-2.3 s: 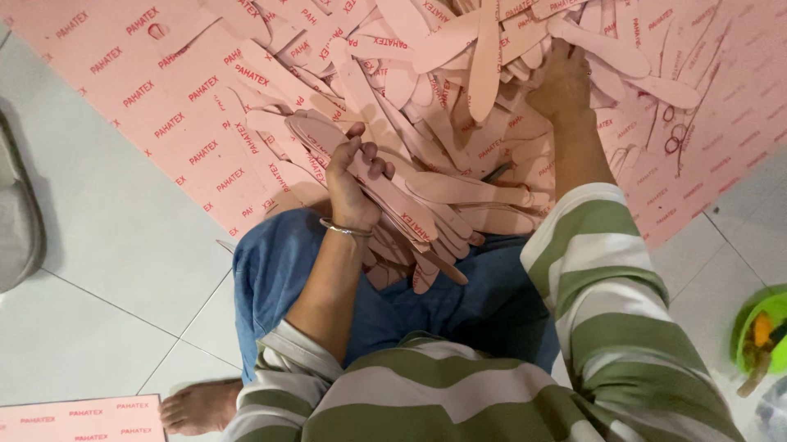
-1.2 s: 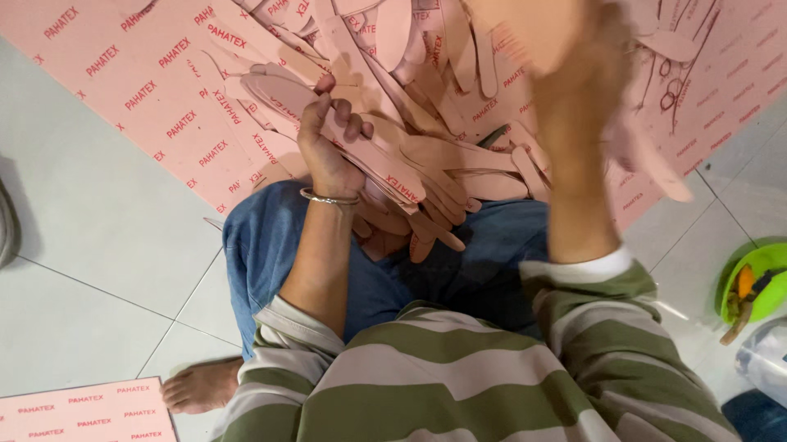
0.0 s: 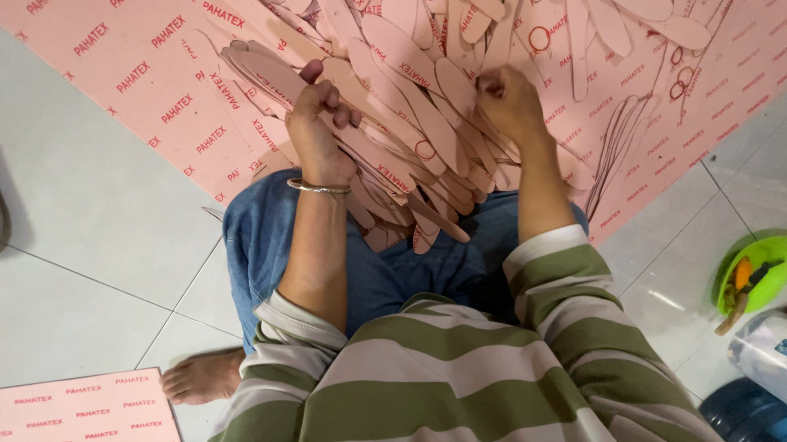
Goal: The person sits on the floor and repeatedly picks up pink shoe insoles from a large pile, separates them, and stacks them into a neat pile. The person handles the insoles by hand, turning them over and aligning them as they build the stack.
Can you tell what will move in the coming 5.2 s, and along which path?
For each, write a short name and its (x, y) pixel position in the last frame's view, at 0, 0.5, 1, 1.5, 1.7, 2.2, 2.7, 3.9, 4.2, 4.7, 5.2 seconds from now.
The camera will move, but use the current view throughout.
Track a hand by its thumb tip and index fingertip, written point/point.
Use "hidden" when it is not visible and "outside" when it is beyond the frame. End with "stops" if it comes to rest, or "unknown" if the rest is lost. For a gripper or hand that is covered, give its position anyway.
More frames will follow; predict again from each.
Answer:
stack of pink insoles: (320, 119) (322, 120) (326, 119) (333, 116) (372, 115) (392, 113) (359, 117) (338, 118) (332, 117) (350, 104) (356, 103)
pink insole: hidden hidden (560, 61) (539, 120) (501, 122) (460, 121) (446, 114) hidden hidden hidden hidden
pink insole: hidden hidden hidden hidden hidden hidden hidden (436, 52) (441, 51) (496, 55) (440, 69)
left hand: (322, 85)/(319, 65) (321, 87)/(320, 68) (324, 87)/(324, 67) (340, 84)/(341, 66) (403, 98)/(401, 75) (436, 117)/(429, 82) (379, 88)/(376, 74) (344, 84)/(341, 65) (340, 81)/(334, 62) (381, 78)/(372, 55) (399, 84)/(394, 76)
right hand: (471, 96)/(486, 78) (441, 80)/(466, 55) (562, 73)/(563, 62) (539, 79)/(550, 94) (511, 87)/(521, 107) (459, 94)/(479, 116) (458, 85)/(459, 97) (416, 89)/(421, 52) (433, 84)/(433, 65) (509, 56)/(504, 51) (439, 111)/(441, 102)

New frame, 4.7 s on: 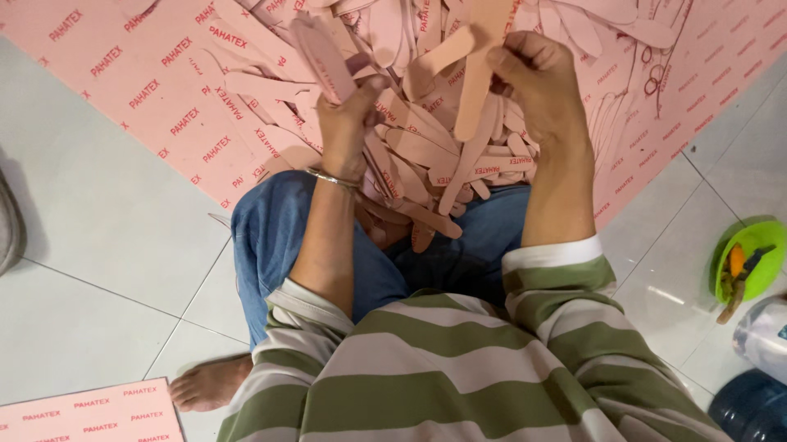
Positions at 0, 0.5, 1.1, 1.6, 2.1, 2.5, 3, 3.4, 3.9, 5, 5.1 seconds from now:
stack of pink insoles: (349, 108) (358, 104) (333, 97) (340, 102) (354, 98) (370, 95) (375, 90) (386, 126) (431, 290) (305, 234) (304, 228)
pink insole: (483, 55) (433, 70) (499, 112) (502, 118) (476, 120) hidden hidden hidden hidden hidden hidden
pink insole: hidden (405, 71) (403, 103) (412, 111) (408, 123) hidden hidden hidden hidden hidden hidden
left hand: (378, 81)/(368, 62) (395, 85)/(390, 79) (377, 117)/(363, 77) (360, 113)/(376, 86) (375, 95)/(390, 85) (394, 96)/(399, 78) (380, 89)/(397, 66) (421, 135)/(418, 117) (464, 292)/(470, 273) (328, 259)/(319, 224) (333, 259)/(318, 221)
right hand: (495, 55)/(491, 52) (434, 108)/(435, 100) (504, 71)/(510, 92) (527, 89)/(532, 106) (523, 106)/(507, 103) (422, 144)/(427, 104) (391, 143)/(422, 105) (401, 196)/(420, 149) (468, 276)/(464, 237) (372, 233)/(357, 211) (373, 227)/(357, 207)

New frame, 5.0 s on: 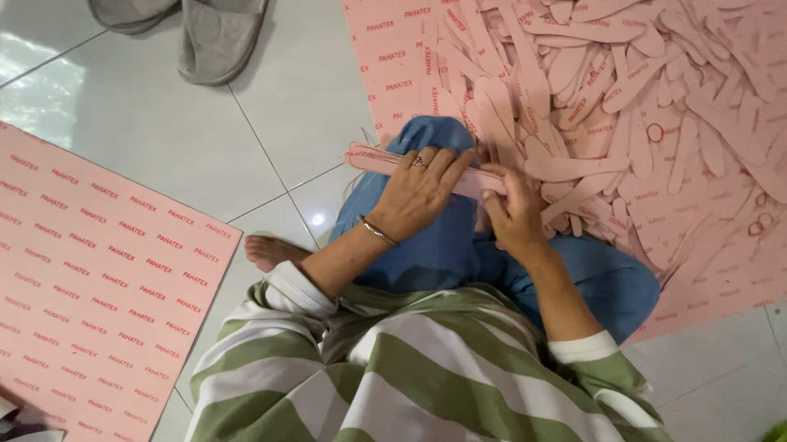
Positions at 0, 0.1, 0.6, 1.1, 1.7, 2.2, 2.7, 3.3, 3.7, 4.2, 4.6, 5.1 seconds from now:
stack of pink insoles: (428, 172) (429, 167) (417, 161) (278, 142) (267, 127) (281, 136) stops
stack of pink insoles: (698, 243) (698, 243) (698, 243) (698, 243) (698, 243) (698, 243) (698, 243) (708, 254) (712, 255) (710, 254) (711, 253) (782, 242)
left hand: (447, 189)/(469, 149) (449, 193)/(471, 145) (438, 178)/(449, 133) (305, 135)/(286, 108) (294, 136)/(274, 109) (239, 146)/(211, 134) (338, 235)/(296, 157) outside/(421, 416) outside/(392, 392) outside/(370, 380) outside/(349, 381) (440, 388)/(485, 381)
right hand: (488, 191)/(488, 168) (490, 189)/(488, 166) (490, 174)/(500, 136) (568, 202)/(581, 168) (706, 284)/(727, 270) (662, 286)/(666, 302) (652, 277)/(664, 288) (660, 278)/(659, 290) (654, 270)/(662, 284) (654, 267)/(667, 282) (660, 260)/(689, 277) (729, 251)/(760, 251)

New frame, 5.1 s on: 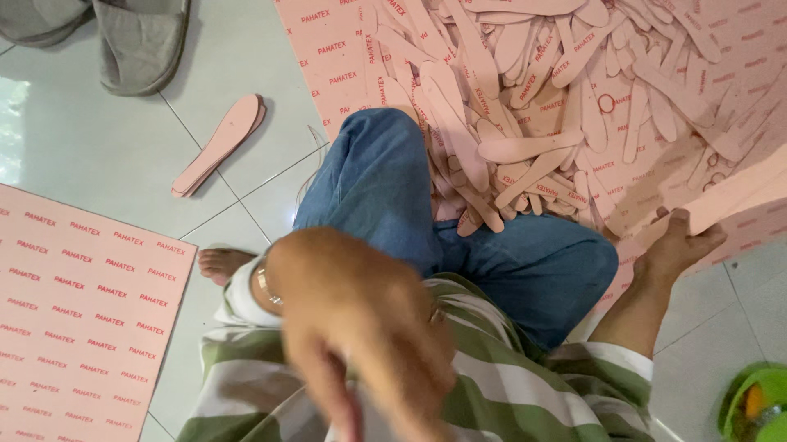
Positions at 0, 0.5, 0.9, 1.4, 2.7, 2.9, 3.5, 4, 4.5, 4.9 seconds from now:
stack of pink insoles: (719, 203) (507, 169) (489, 162) (480, 162) (491, 157) (492, 159) (482, 158) (501, 161) (514, 152) (546, 185)
left hand: (354, 411)/(404, 395) (515, 172)/(536, 170) (527, 168)/(522, 172) (515, 155)/(513, 142) (528, 175)/(526, 157) (536, 178)/(531, 164) (495, 137)/(494, 134) (515, 180)/(508, 149) (506, 167)/(520, 155) (515, 209)/(524, 205)
right hand: (679, 213)/(707, 210) (518, 227)/(519, 204) (487, 223)/(508, 203) (489, 216)/(502, 207) (501, 214)/(510, 204) (502, 215)/(510, 205) (560, 212)/(564, 186) (484, 223)/(506, 202) (489, 220)/(503, 196) (530, 200)/(551, 196)

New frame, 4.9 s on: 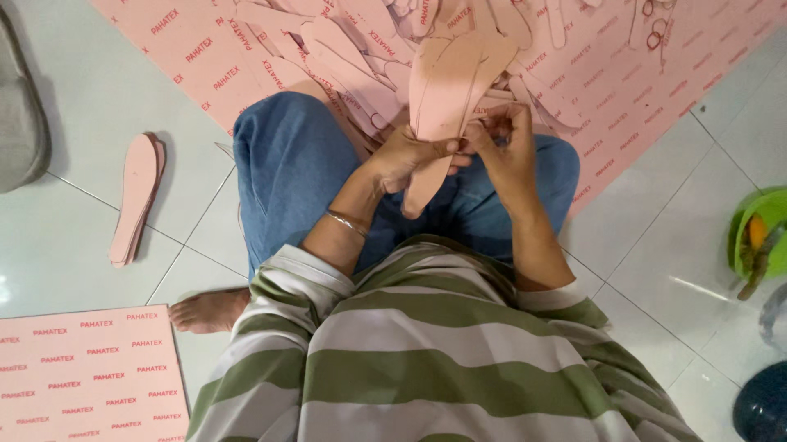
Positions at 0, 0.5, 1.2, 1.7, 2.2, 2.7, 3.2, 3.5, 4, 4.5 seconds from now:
stack of pink insoles: (443, 117) (444, 120) (416, 105) (428, 119) (414, 117) (417, 105) (402, 95) (403, 96) (411, 98) (414, 101)
pink insole: hidden (475, 124) (527, 101) (456, 164) (462, 138) (475, 133) (528, 129) (513, 115) (468, 121) (486, 112)
pink insole: hidden hidden (454, 103) (469, 125) (452, 101) (462, 125) (454, 111) (456, 112) hidden hidden
left hand: (456, 143)/(465, 134) (451, 142)/(467, 134) (439, 122)/(444, 107) (451, 144)/(450, 122) (430, 120)/(452, 113) (451, 118)/(450, 113) (438, 102)/(434, 98) (440, 105)/(439, 98) (448, 112)/(446, 107) (433, 104)/(451, 89)
right hand: (468, 127)/(489, 114) (483, 120)/(476, 121) (535, 108)/(531, 91) (474, 155)/(459, 151) (489, 129)/(488, 124) (488, 125)/(487, 119) (539, 135)/(544, 106) (507, 141)/(515, 139) (472, 139)/(479, 110) (486, 124)/(483, 105)

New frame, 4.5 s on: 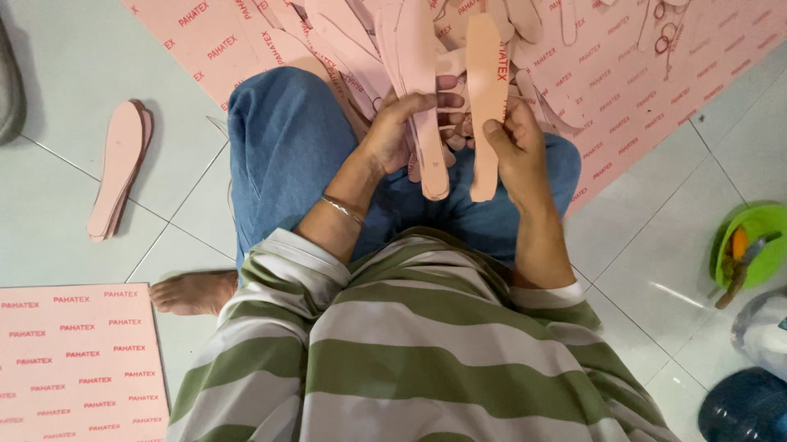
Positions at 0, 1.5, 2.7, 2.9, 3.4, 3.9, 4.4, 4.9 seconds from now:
stack of pink insoles: (416, 91) (413, 89) (408, 83) (406, 82) (415, 89) (416, 89) (412, 89) (397, 78)
pink insole: (487, 108) (468, 79) (533, 101) (517, 106) (482, 102) (470, 100) (461, 108) (516, 110)
left hand: (435, 96)/(453, 82) (450, 109)/(450, 92) (436, 92)/(439, 87) (436, 92)/(439, 87) (445, 100)/(448, 89) (446, 102)/(448, 90) (443, 104)/(440, 93) (429, 87)/(432, 83)
right hand: (485, 121)/(484, 101) (481, 120)/(488, 104) (533, 121)/(533, 127) (520, 123)/(521, 129) (493, 121)/(491, 122) (458, 131)/(469, 110) (447, 149)/(453, 104) (508, 99)/(528, 107)

